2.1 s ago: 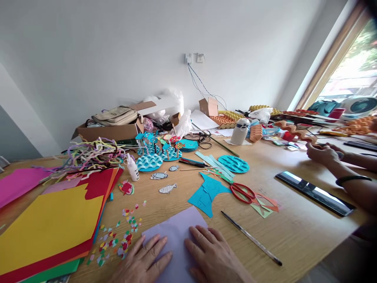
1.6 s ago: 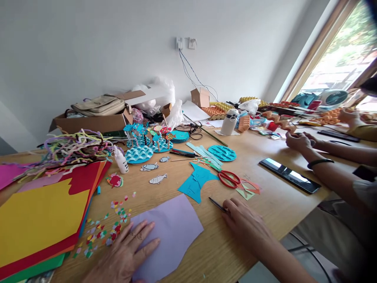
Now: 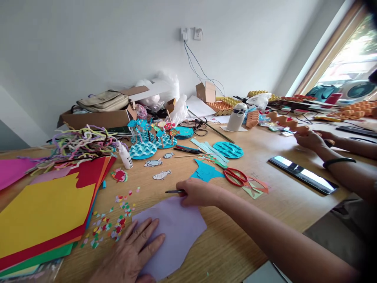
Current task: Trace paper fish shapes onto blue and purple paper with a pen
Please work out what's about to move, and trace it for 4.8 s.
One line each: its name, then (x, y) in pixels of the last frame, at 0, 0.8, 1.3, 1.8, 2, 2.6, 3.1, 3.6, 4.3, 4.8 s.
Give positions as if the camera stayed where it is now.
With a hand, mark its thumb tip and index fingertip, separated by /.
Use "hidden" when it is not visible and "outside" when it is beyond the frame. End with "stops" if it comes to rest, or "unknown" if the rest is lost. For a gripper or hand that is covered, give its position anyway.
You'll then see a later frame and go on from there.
clear pen with black tip: (179, 191) (198, 179) (189, 174) (187, 175) (190, 174) (189, 172) (194, 168) (190, 179) (177, 187) (176, 189)
purple paper sheet: (170, 234) (189, 217) (190, 218) (186, 218) (186, 218) (186, 218) (186, 218) (186, 218) (188, 221) (187, 222)
white paper fish template: (161, 175) (161, 175) (161, 175) (161, 175) (161, 175) (163, 175) (169, 173) (176, 197) (168, 203) (169, 204)
left hand: (153, 272)/(167, 236) (172, 222)/(179, 200) (171, 221)/(180, 201) (158, 192)/(170, 183) (156, 176)/(162, 170) (159, 177)/(161, 174) (169, 174)/(167, 171) (169, 198)/(171, 194) (150, 232)/(169, 223) (150, 236)/(170, 223)
right hand: (185, 203)/(181, 200) (204, 188)/(188, 177) (194, 180)/(191, 180) (184, 179)/(186, 182) (185, 175)/(187, 182) (186, 174)/(187, 181) (188, 169)/(189, 175) (181, 189)/(181, 189) (177, 196)/(174, 198) (177, 195)/(175, 199)

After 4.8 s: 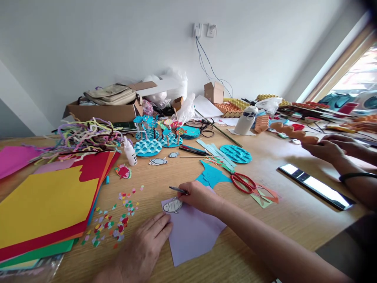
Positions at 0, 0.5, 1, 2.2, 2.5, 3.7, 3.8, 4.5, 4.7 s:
clear pen with black tip: (182, 191) (182, 193) (183, 192) (186, 200) (186, 200) (186, 199) (186, 199) (229, 238) (217, 209)
left hand: (153, 238)/(175, 226) (153, 237)/(174, 226) (159, 231)/(173, 230) (159, 230)/(171, 228) (157, 220)/(173, 215) (163, 215)/(177, 212) (164, 215)/(177, 211) (167, 202)/(175, 208) (167, 206)/(176, 212)
right hand: (182, 197)/(180, 201) (181, 197)/(180, 201) (185, 196)/(183, 197) (186, 202)/(182, 205) (186, 201)/(182, 205) (186, 201)/(181, 205) (186, 201)/(181, 204) (211, 207)/(200, 214) (201, 202)/(198, 193)

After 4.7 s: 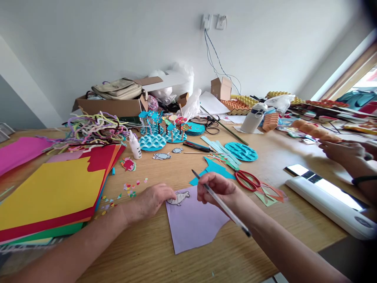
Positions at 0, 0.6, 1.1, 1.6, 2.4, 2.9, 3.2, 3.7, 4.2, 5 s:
clear pen with black tip: (219, 201) (190, 188) (191, 192) (190, 199) (189, 200) (203, 186) (196, 192) stops
left hand: (169, 198)/(178, 204) (172, 214)/(178, 205) (164, 201)/(172, 207) (166, 210)/(175, 210) (167, 204)/(179, 207) (177, 196)/(176, 206) stops
right hand: (203, 194)/(200, 186) (178, 189)/(174, 188) (180, 189)/(173, 189) (183, 198)/(173, 193) (185, 191)/(180, 189) (192, 195)/(189, 194) (186, 201)/(182, 201) stops

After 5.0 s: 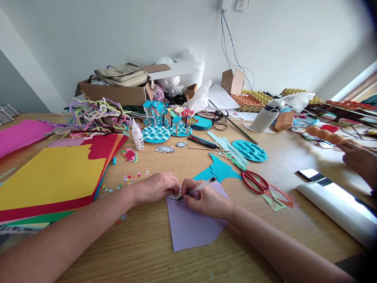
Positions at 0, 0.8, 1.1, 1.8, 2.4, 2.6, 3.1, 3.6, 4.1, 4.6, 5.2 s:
clear pen with black tip: (197, 189) (192, 192) (191, 193) (190, 191) (191, 189) (191, 190) (190, 189) (190, 189) (191, 187) (194, 184) (195, 183)
left hand: (177, 192)/(179, 200) (173, 190)/(175, 196) (172, 188)/(175, 195) (173, 185)/(176, 193) (168, 178)/(174, 183) (157, 182)/(168, 189) (166, 213)/(179, 204) (171, 212)/(179, 201) (171, 212)/(179, 201) (170, 209)/(181, 199) (172, 209)/(181, 199)
right hand: (188, 198)/(183, 198) (180, 199)/(176, 199) (179, 198)/(176, 199) (177, 195)/(175, 196) (176, 194)/(177, 194) (176, 194)/(176, 195) (178, 194)/(177, 194) (177, 194)/(177, 194) (180, 192)/(180, 193) (185, 189)/(184, 190) (186, 189)/(186, 189)

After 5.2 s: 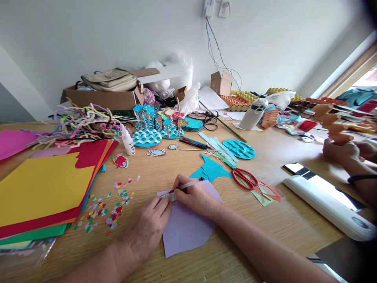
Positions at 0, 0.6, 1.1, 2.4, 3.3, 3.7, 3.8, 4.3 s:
clear pen with black tip: (186, 185) (186, 185) (189, 184) (190, 190) (191, 188) (192, 187) (192, 187) (194, 183)
right hand: (178, 192)/(177, 192) (178, 191)/(178, 191) (180, 189)/(179, 189) (180, 193)/(180, 194) (181, 191)/(181, 192) (182, 191)/(182, 192) (183, 190)/(183, 192) (186, 190)/(185, 190)

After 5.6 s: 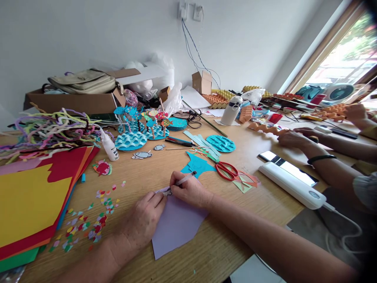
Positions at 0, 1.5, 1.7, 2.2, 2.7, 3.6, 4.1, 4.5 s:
clear pen with black tip: (182, 182) (188, 188) (188, 190) (188, 191) (189, 193) (192, 195) (191, 185) (187, 187)
left hand: (157, 206)/(167, 200) (162, 205)/(171, 196) (163, 205)/(171, 197) (163, 204)/(170, 199) (163, 204)/(170, 199) (163, 203)/(170, 198) (160, 201)/(170, 196) (155, 199)/(168, 201)
right hand: (175, 189)/(173, 189) (178, 189)/(176, 190) (177, 192)/(175, 193) (177, 193)/(176, 194) (179, 194)/(177, 196) (181, 196)/(180, 198) (182, 193)/(179, 192) (178, 194)/(175, 194)

